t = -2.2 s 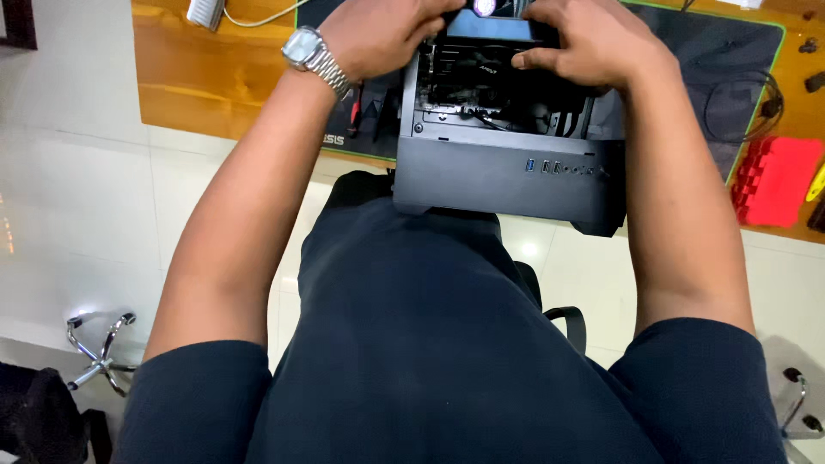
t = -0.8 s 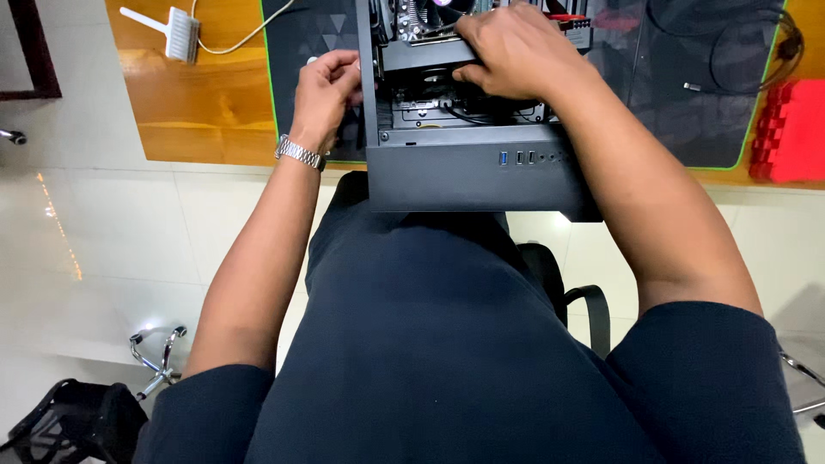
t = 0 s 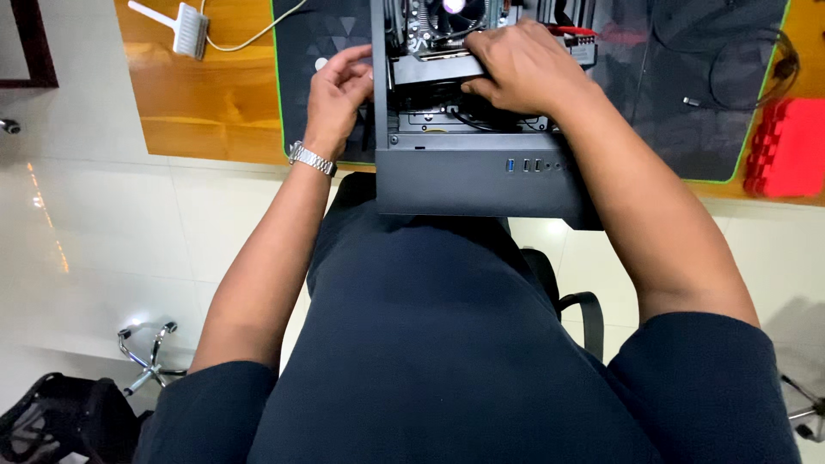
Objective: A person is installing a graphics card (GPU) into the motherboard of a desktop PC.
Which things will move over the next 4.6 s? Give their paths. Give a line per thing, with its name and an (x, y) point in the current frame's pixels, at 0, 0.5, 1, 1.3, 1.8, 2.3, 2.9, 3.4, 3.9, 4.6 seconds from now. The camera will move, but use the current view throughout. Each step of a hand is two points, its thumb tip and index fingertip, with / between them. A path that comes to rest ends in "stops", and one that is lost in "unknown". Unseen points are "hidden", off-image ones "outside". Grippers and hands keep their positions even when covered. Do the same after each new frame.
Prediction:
left hand: (375, 75)/(374, 47) (418, 89)/(407, 33) (413, 65)/(419, 48) (415, 71)/(421, 65) (406, 81)/(417, 78) (407, 72)/(411, 72) (405, 79)/(414, 71) stops
right hand: (466, 87)/(490, 60) (469, 89)/(473, 60) (504, 97)/(492, 40) (532, 102)/(517, 54) (550, 91)/(513, 53) (550, 99)/(507, 59) (545, 86)/(508, 53) (553, 83)/(509, 46) (539, 81)/(508, 42) (532, 84)/(508, 46)

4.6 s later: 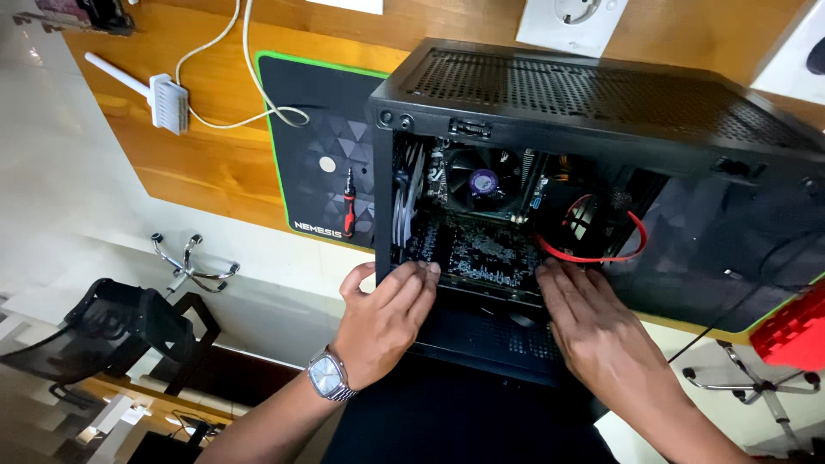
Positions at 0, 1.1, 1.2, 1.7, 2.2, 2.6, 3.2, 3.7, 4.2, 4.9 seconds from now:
black graphics card: (486, 256) (484, 260) (484, 259) (485, 261) (484, 259) (483, 257) (483, 255) (481, 253) (484, 251) (468, 254)
left hand: (413, 291)/(432, 266) (413, 296)/(432, 272) (411, 295)/(431, 271) (411, 293)/(431, 273) (413, 292)/(428, 272) (416, 288)/(429, 267) (415, 285)/(430, 262) (418, 284)/(429, 262) (420, 280)/(429, 261) (421, 283)/(377, 232)
right hand: (553, 318)/(538, 270) (553, 324)/(536, 273) (553, 320)/(538, 271) (551, 322)/(536, 272) (552, 319)/(536, 271) (550, 313)/(534, 266) (549, 308)/(535, 261) (549, 308)/(534, 261) (550, 304)/(534, 260) (499, 308)/(516, 253)

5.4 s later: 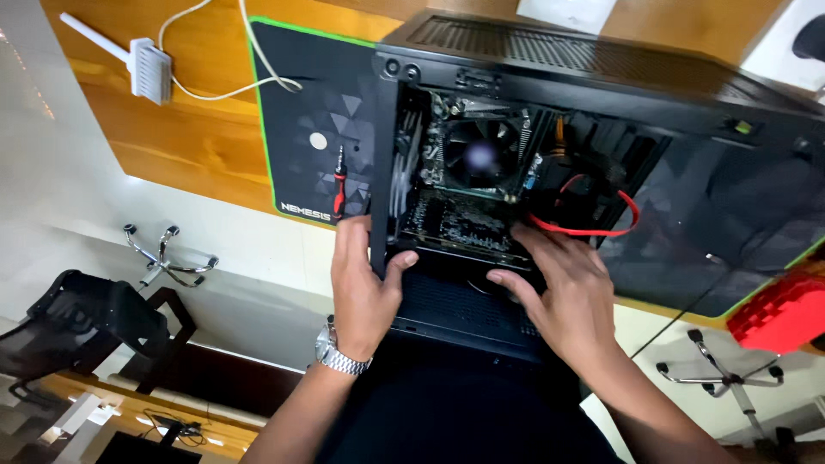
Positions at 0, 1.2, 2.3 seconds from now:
black graphics card: (467, 229) (480, 240) (448, 258)
left hand: (418, 254)/(386, 222) (420, 253)/(382, 222) (387, 236)/(390, 215)
right hand: (497, 274)/(514, 230) (509, 272)/(529, 245) (439, 274)/(446, 246)

